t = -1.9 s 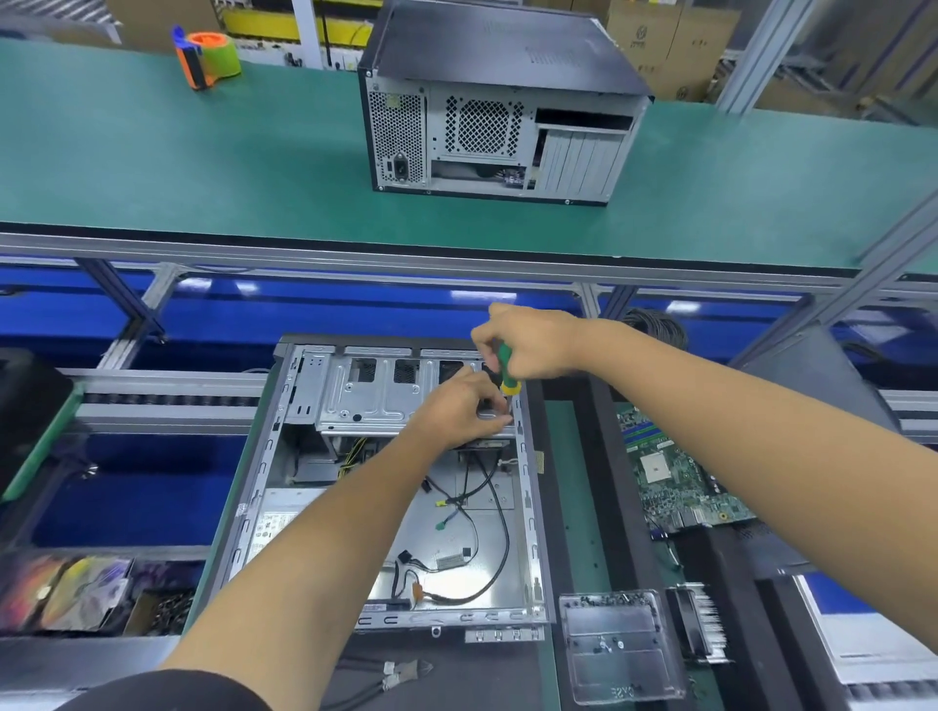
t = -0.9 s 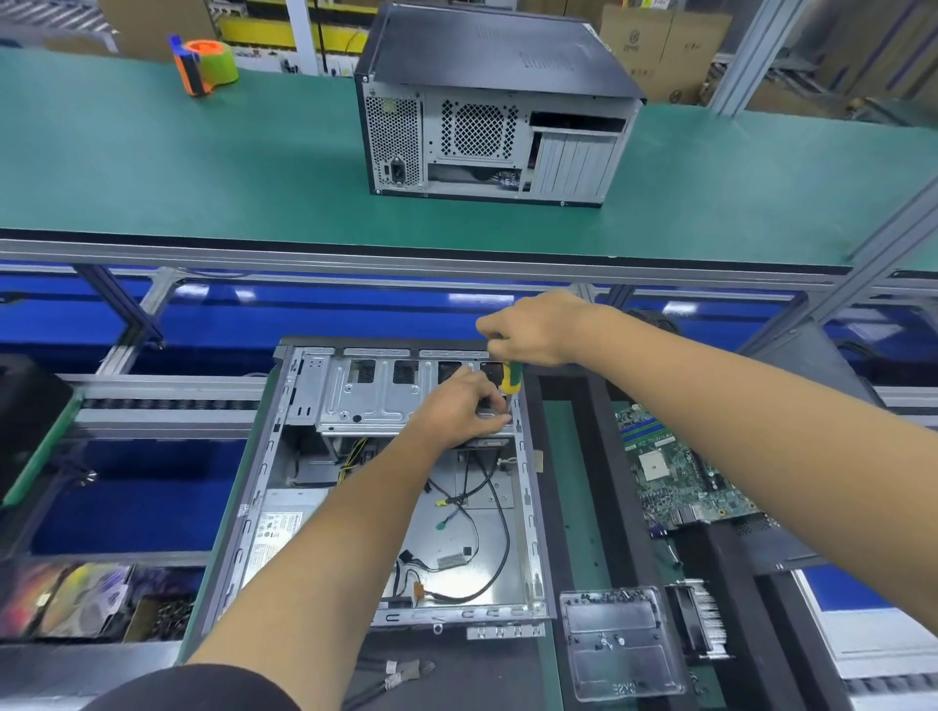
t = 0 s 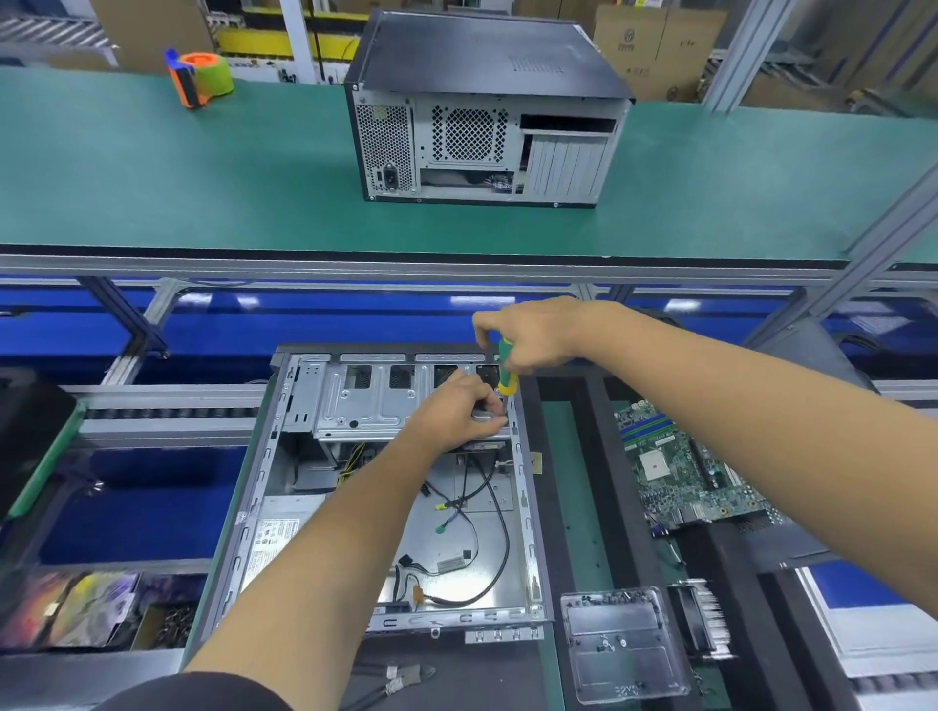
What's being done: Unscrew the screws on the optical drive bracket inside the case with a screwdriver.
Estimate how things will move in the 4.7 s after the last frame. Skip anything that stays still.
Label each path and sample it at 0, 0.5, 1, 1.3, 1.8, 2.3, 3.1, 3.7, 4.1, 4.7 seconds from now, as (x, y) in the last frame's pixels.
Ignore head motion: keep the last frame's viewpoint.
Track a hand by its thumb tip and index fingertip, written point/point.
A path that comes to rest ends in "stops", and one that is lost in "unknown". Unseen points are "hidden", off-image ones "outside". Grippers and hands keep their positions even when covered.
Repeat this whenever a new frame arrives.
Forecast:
green and yellow screwdriver: (507, 383) (508, 384) (509, 382) (515, 379) (528, 373) (530, 384) (573, 407) (641, 456) (674, 480) (583, 394)
left hand: (504, 421)/(496, 415) (504, 420)/(496, 415) (504, 420)/(497, 416) (479, 407)/(490, 402) (500, 418)/(501, 413) (503, 418)/(500, 416) (495, 392)/(492, 392) (603, 563)/(600, 552) (614, 627)/(627, 620) (546, 432)/(540, 410)
right hand: (511, 361)/(494, 350) (507, 352)/(488, 349) (500, 367)/(494, 351) (531, 358)/(513, 360) (545, 349)/(527, 352) (548, 359)/(531, 362) (598, 383)/(575, 383) (661, 429)/(640, 431) (697, 455)/(676, 456) (597, 363)/(590, 357)

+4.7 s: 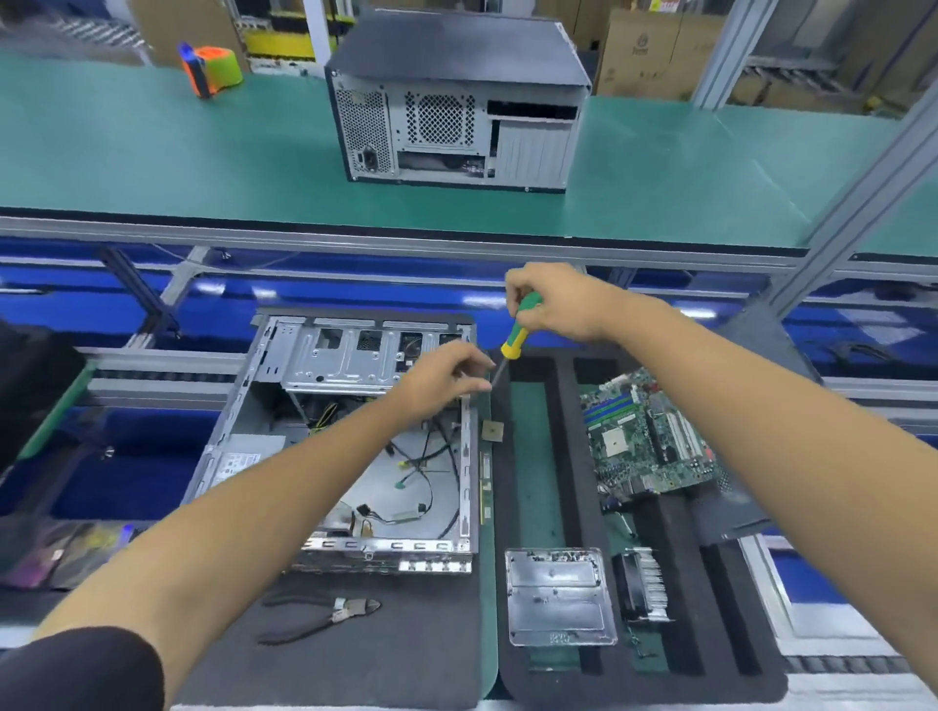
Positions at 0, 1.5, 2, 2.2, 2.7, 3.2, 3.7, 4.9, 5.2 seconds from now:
green and yellow screwdriver: (511, 347) (452, 316) (449, 319) (443, 321) (440, 324) (442, 320) (456, 325) (449, 319) (456, 318)
left hand: (487, 389)/(485, 369) (452, 347)/(455, 348) (461, 364)/(455, 350) stops
right hand: (524, 320)/(518, 314) (448, 269)/(460, 276) (452, 297)/(450, 291) (451, 298)/(443, 304) (414, 296)/(441, 296) (447, 298)/(448, 293) (477, 306)/(459, 320) (448, 304)/(447, 292) (455, 293)/(447, 285)

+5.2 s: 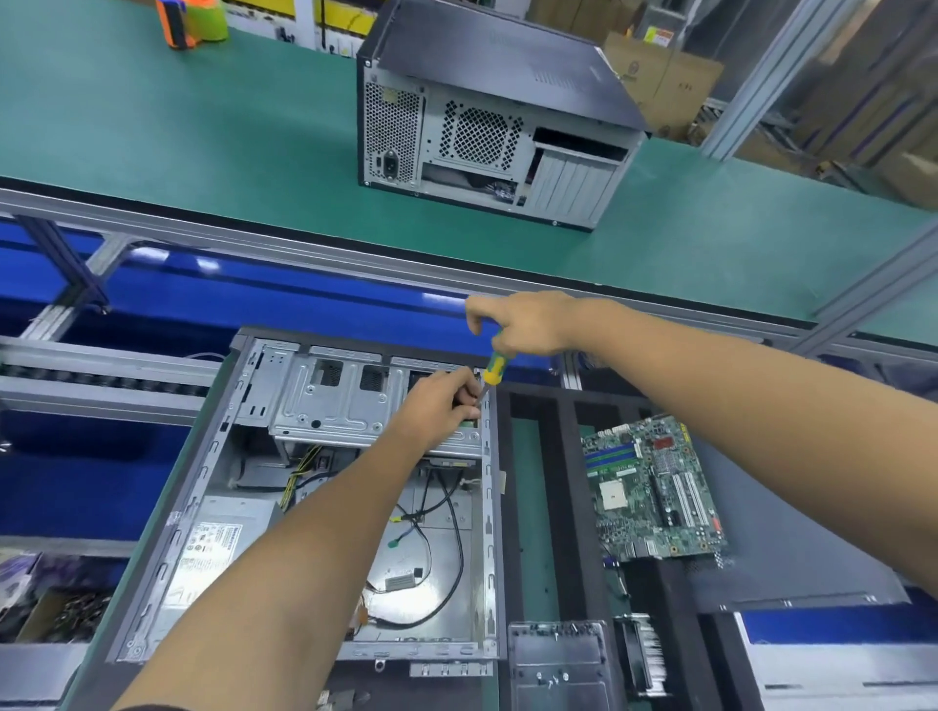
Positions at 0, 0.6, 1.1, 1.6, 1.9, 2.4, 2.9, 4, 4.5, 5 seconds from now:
right hand: (495, 346)/(485, 335) (490, 335)/(492, 335) (509, 359)/(486, 349) (487, 346)/(482, 350) (499, 357)/(468, 347) (499, 350)/(519, 360) (504, 374)/(478, 370) (472, 357)/(484, 363) (458, 384)/(441, 370) (474, 377)/(472, 376)

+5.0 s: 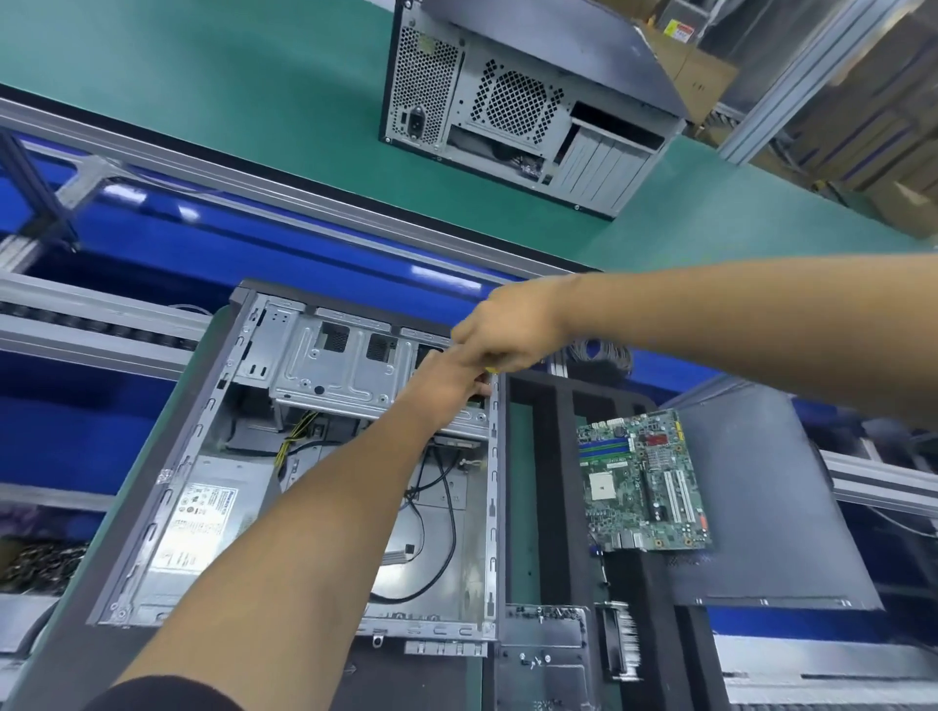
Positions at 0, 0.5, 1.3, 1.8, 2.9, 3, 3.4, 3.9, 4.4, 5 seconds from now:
right hand: (492, 356)/(489, 355) (502, 324)/(519, 340) (521, 330)/(534, 342) (497, 331)/(507, 329) (510, 335)/(516, 333) (523, 336)/(497, 351) (504, 314)/(521, 322) (514, 347)/(507, 337) (545, 337)/(533, 347) (500, 332)/(500, 339)

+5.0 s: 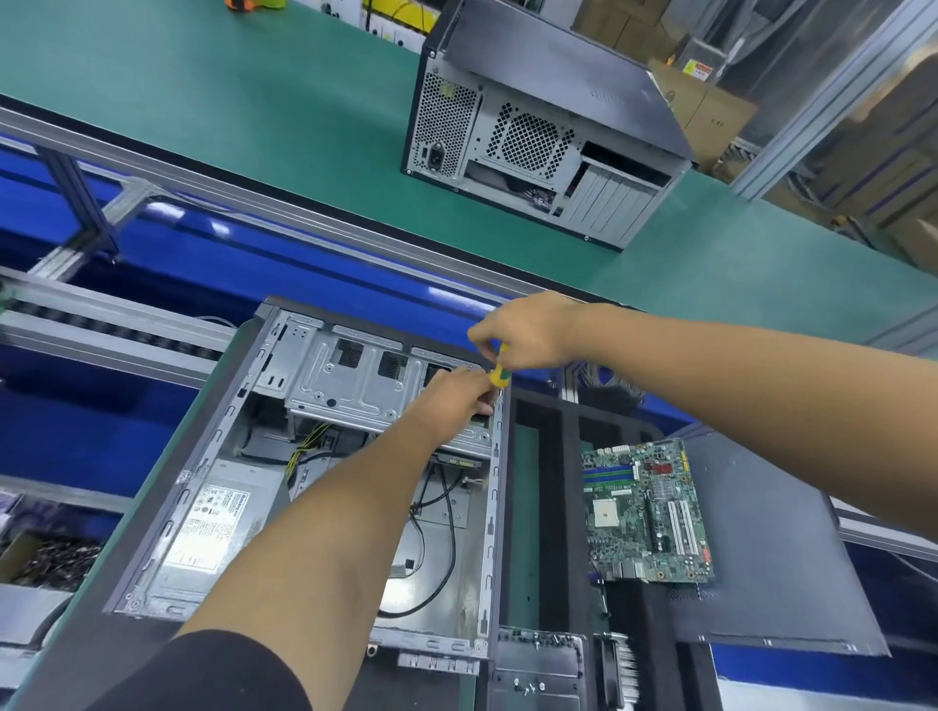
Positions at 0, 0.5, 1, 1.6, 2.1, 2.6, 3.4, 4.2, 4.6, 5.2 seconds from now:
green and yellow screwdriver: (500, 375) (515, 365) (538, 380) (554, 411) (511, 424) (520, 429) (520, 427) (534, 430) (609, 546) (605, 609)
left hand: (487, 403)/(485, 402) (478, 405)/(486, 407) (483, 394)/(491, 404) (484, 399)/(486, 407) (492, 399)/(488, 396) (487, 398)/(479, 397) (486, 395)/(476, 395) (491, 462)/(483, 459) (567, 619)/(567, 603) (550, 628)/(554, 608)
right hand: (505, 355)/(505, 362) (544, 345)/(527, 344) (578, 379)/(566, 371) (580, 436)/(579, 429) (515, 456)/(522, 452) (526, 453)/(525, 459) (525, 454)/(524, 459) (533, 467)/(538, 463) (585, 598)/(597, 581) (576, 649)/(583, 623)

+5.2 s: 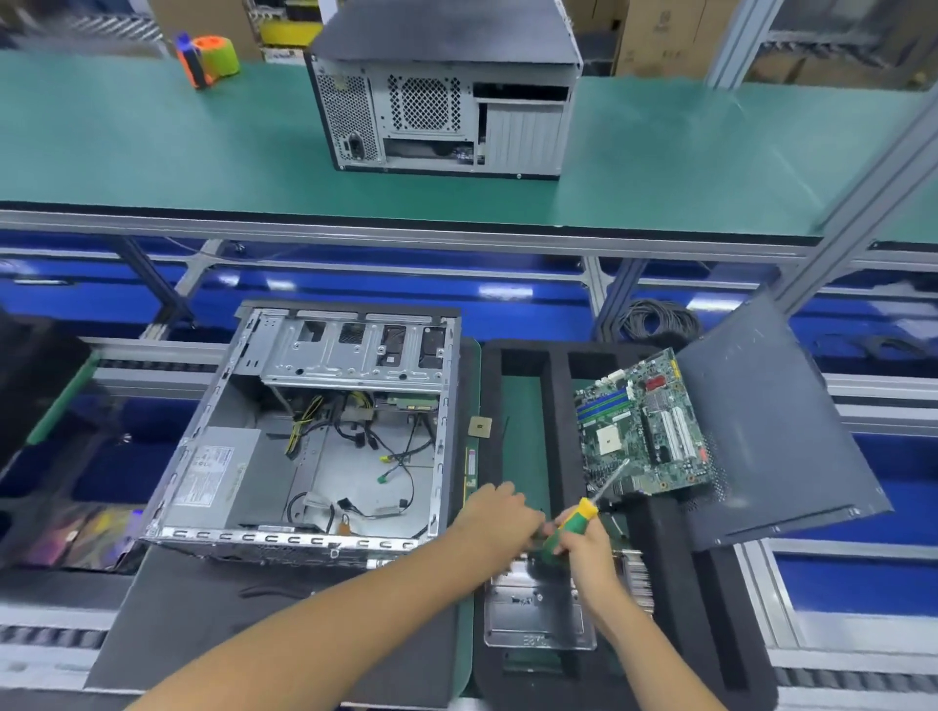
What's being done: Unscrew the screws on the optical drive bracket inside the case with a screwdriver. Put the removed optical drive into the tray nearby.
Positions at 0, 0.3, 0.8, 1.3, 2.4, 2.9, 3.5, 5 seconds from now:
green and yellow screwdriver: (582, 515) (508, 451) (448, 415) (411, 425) (394, 504) (485, 493) (599, 479) (594, 521)
hard drive with green circuit board: (412, 378) (412, 378) (407, 409) (327, 445) (337, 433) (422, 447) (650, 523) (724, 568)
left hand: (519, 534)/(527, 519) (399, 411)/(370, 417) (384, 417)/(379, 407) (303, 429)/(309, 419) (317, 470)/(333, 444) (407, 432)/(404, 435) (635, 512)/(618, 492) (620, 531)/(618, 517)
right hand: (558, 556)/(558, 530) (489, 486)/(493, 475) (437, 441)/(443, 428) (414, 449)/(415, 434) (367, 437)/(367, 438) (425, 481)/(425, 442) (666, 575)/(655, 511) (705, 575)/(728, 549)

